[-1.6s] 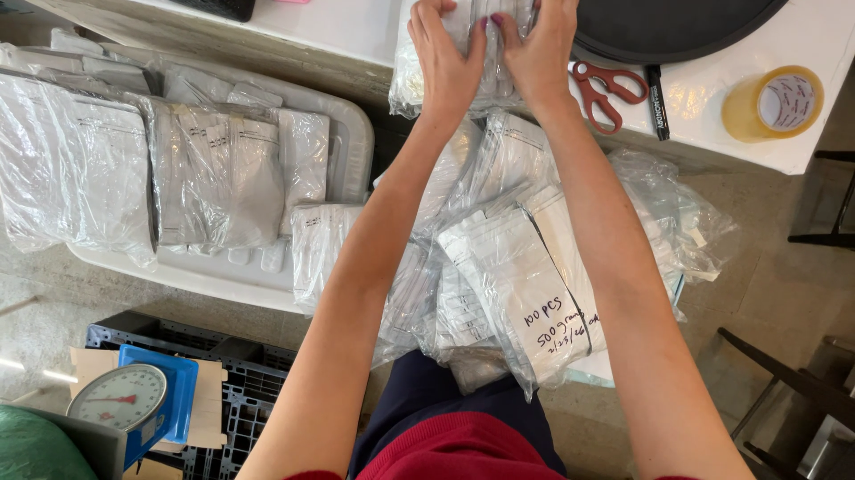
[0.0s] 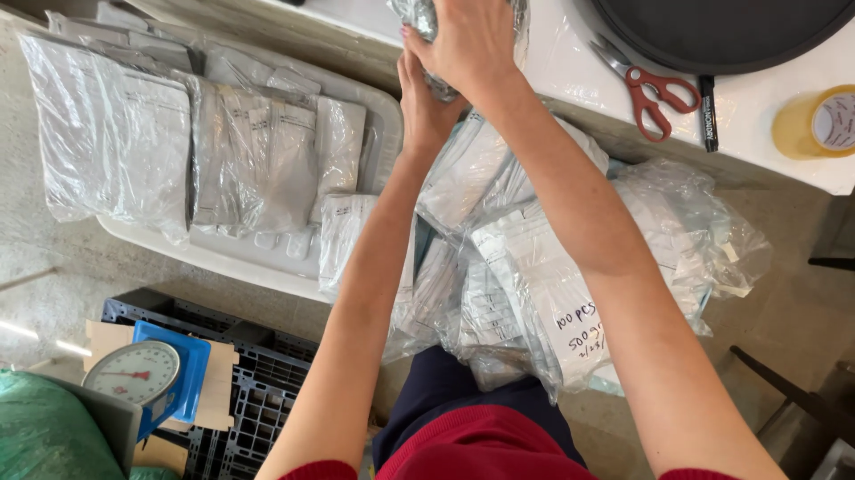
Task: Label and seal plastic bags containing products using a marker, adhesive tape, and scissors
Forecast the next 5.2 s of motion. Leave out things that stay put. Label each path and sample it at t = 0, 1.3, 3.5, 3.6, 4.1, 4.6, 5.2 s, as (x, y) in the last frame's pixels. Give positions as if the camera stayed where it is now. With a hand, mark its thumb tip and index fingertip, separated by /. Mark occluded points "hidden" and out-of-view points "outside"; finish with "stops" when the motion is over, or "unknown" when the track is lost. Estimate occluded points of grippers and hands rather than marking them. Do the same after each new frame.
plastic bag of white packets marked 500g: (454, 29) (465, 52) (465, 52) (465, 52) (465, 52) hidden hidden
plastic bag of white packets marked 100 pcs, checked: (554, 287) (554, 287) (631, 44) (635, 58) (635, 58) hidden hidden
left hand: (475, 83)/(406, 30) (446, 290)/(450, 287) (581, 11)/outside (555, 53)/(550, 22) (498, 343)/(499, 342) (533, 381)/(533, 375) (543, 389)/(543, 386)

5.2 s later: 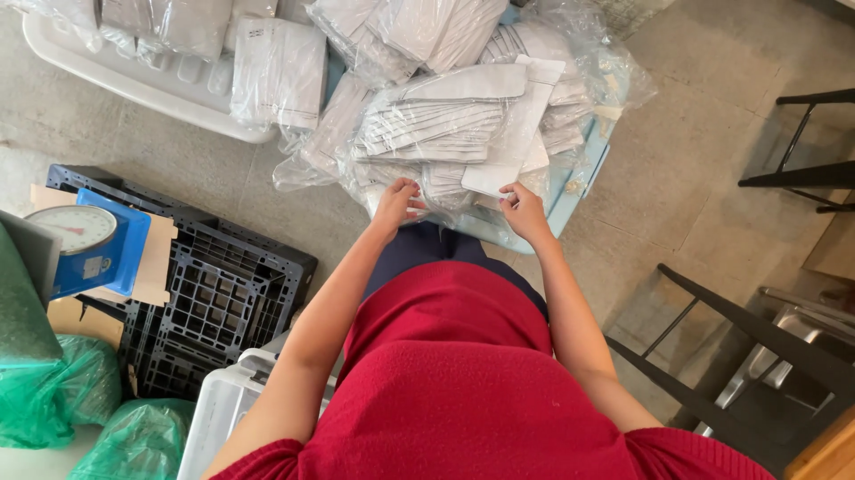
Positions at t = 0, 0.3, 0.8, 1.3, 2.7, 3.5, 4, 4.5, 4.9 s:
left hand: (416, 186)/(420, 189) (423, 189)/(428, 187) (434, 185)/(429, 185) (436, 193)/(433, 195) (415, 177)/(417, 180) (463, 144)/(465, 148) (489, 64)/(490, 68) outside (536, 13)/outside
right hand: (502, 202)/(499, 194) (503, 208)/(498, 198) (502, 210)/(498, 201) (502, 208)/(497, 199) (500, 199)/(498, 191) outside outside outside outside

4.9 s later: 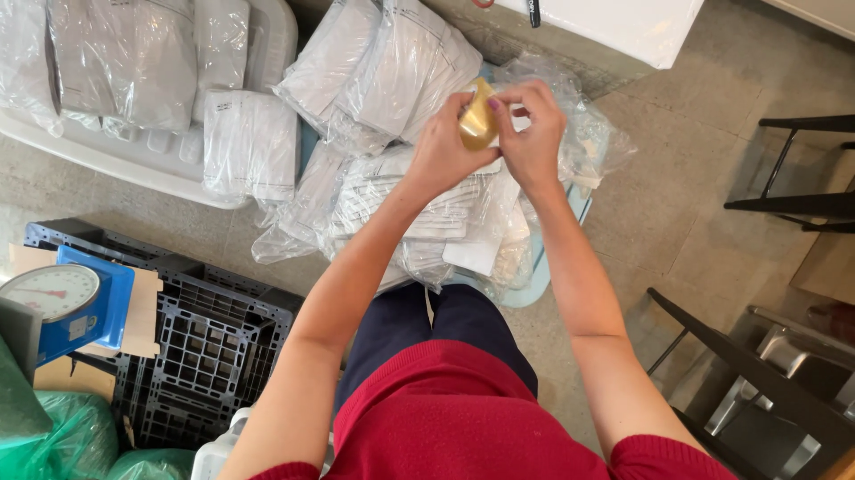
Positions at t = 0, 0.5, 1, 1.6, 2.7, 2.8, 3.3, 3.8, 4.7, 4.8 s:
roll of clear yellowish tape: (478, 116) (454, 129) (403, 131) (369, 144) (321, 207) (318, 210) (321, 205) (327, 179) (363, 159) (363, 151)
left hand: (497, 145)/(477, 101) (463, 162)/(448, 106) (396, 167)/(380, 127) (389, 151)/(388, 141) (338, 166)/(342, 180) (336, 165)/(341, 183) (325, 148)/(338, 175) (328, 136)/(360, 148) (383, 150)/(396, 135) (381, 144)/(391, 133)
right hand: (492, 99)/(495, 99) (481, 98)/(477, 107) (429, 108)/(438, 118) (374, 140)/(384, 138) (363, 158)/(348, 152) (357, 164)/(349, 151) (360, 153)/(380, 125) (343, 137)/(347, 138) (366, 59)/(364, 70) (363, 43)/(365, 53)

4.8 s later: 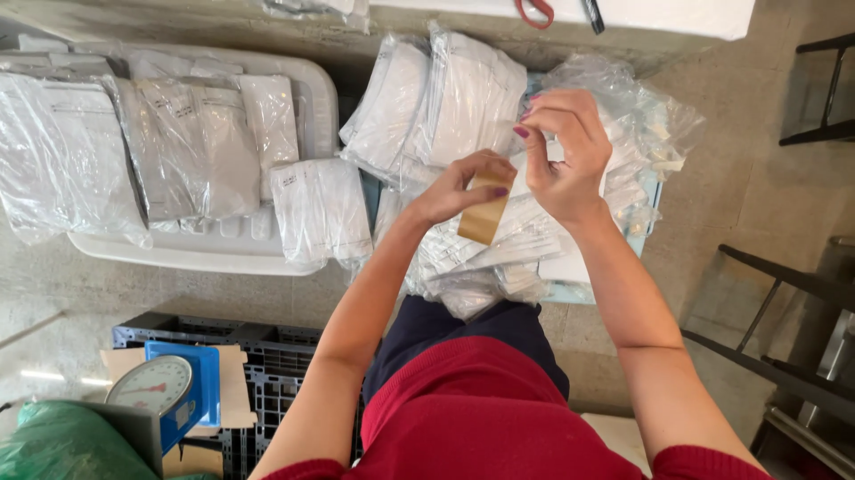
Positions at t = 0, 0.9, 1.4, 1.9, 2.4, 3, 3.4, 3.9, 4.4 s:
roll of clear yellowish tape: (486, 203) (463, 129) (458, 143) (456, 131) (455, 116) (460, 106) (469, 119) (483, 102) (495, 84)
red-handled scissors: (534, 12) (534, 12) (534, 12) (534, 12) (529, 11) (475, 122) (496, 104) (508, 107) (502, 60)
left hand: (504, 192)/(511, 179) (482, 89)/(490, 77) (482, 99)/(477, 86) (453, 107)/(464, 96) (451, 74)/(452, 71) (444, 63)/(443, 72) (445, 61)/(445, 56) (493, 45)/(494, 47) (508, 47)/(503, 47)
right hand: (530, 116)/(527, 124) (520, 15)/(523, 22) (499, 32)/(500, 31) (496, 41)/(505, 12) (535, 26)/outside (463, 143)/(487, 125) (470, 123)/(496, 119) (481, 129)/(515, 127) (532, 59)/(540, 37)

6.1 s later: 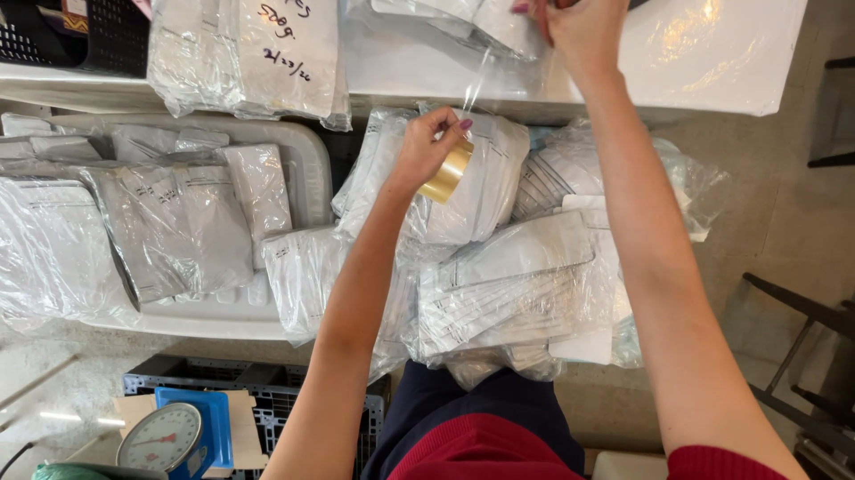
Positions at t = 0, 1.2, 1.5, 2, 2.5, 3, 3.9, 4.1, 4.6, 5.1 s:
plastic bag of white packets marked 100 pcs, checked: (448, 27) (474, 30) (475, 22) (486, 41) (497, 49) (498, 44) (503, 52) stops
roll of clear yellowish tape: (445, 171) (418, 175) (412, 179) (454, 187) (483, 164) (486, 161) (477, 164) (477, 163) (478, 166) (440, 188)
red-handled scissors: hidden (713, 41) (713, 41) (713, 41) (713, 41) (713, 41) (705, 119) (597, 193) (546, 149) (557, 208)
left hand: (469, 126)/(456, 142) (439, 124)/(418, 141) (429, 125)/(419, 147) (473, 145)/(464, 161) (500, 102)/(498, 122) (497, 107)/(497, 125) (496, 122)/(491, 129) (498, 125)/(497, 128) (499, 132)/(495, 131) (462, 152)/(458, 149)

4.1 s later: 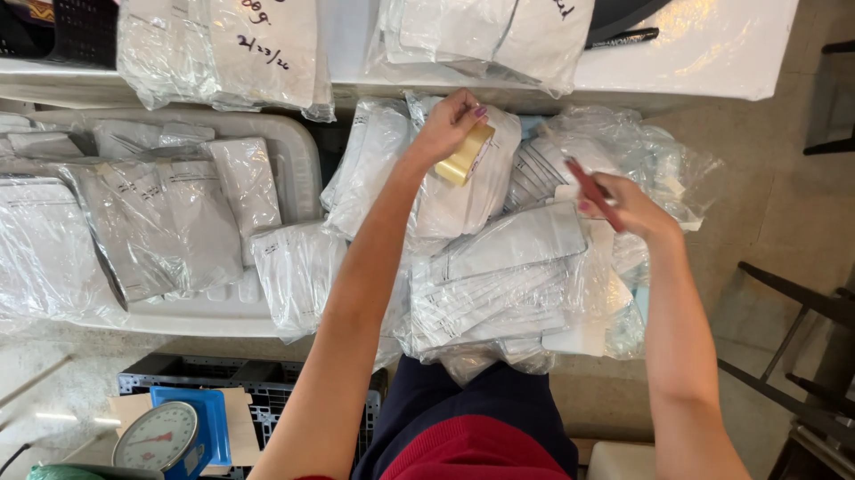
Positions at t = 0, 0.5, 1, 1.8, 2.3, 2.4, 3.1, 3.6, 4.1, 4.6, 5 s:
plastic bag of white packets marked 100 pcs, checked: (481, 37) (481, 37) (481, 37) (481, 37) (481, 29) (476, 30) (425, 54) stops
roll of clear yellowish tape: (462, 152) (463, 155) (424, 178) (440, 216) (448, 195) (453, 202) (448, 197) (423, 192) (396, 138) (410, 152) (400, 139)
red-handled scissors: (583, 180) (530, 136) (541, 196) (422, 184) (457, 185) (459, 194) (427, 202) (409, 146) outside outside outside
left hand: (482, 113)/(482, 115) (484, 119)/(480, 119) (445, 141)/(441, 138) (453, 211)/(434, 157) (407, 51)/(411, 51) (425, 52)/(423, 48) (468, 231)/(450, 155) (446, 194)/(442, 157) (380, 120)/(401, 87) (399, 130)/(422, 111) (391, 115)/(414, 101)
right hand: (577, 206)/(582, 201) (534, 165)/(547, 163) (550, 228)/(560, 204) (460, 194)/(458, 171) (496, 196)/(493, 182) (491, 206)/(499, 192) (476, 185)/(475, 179) (434, 143)/(441, 120) outside outside outside

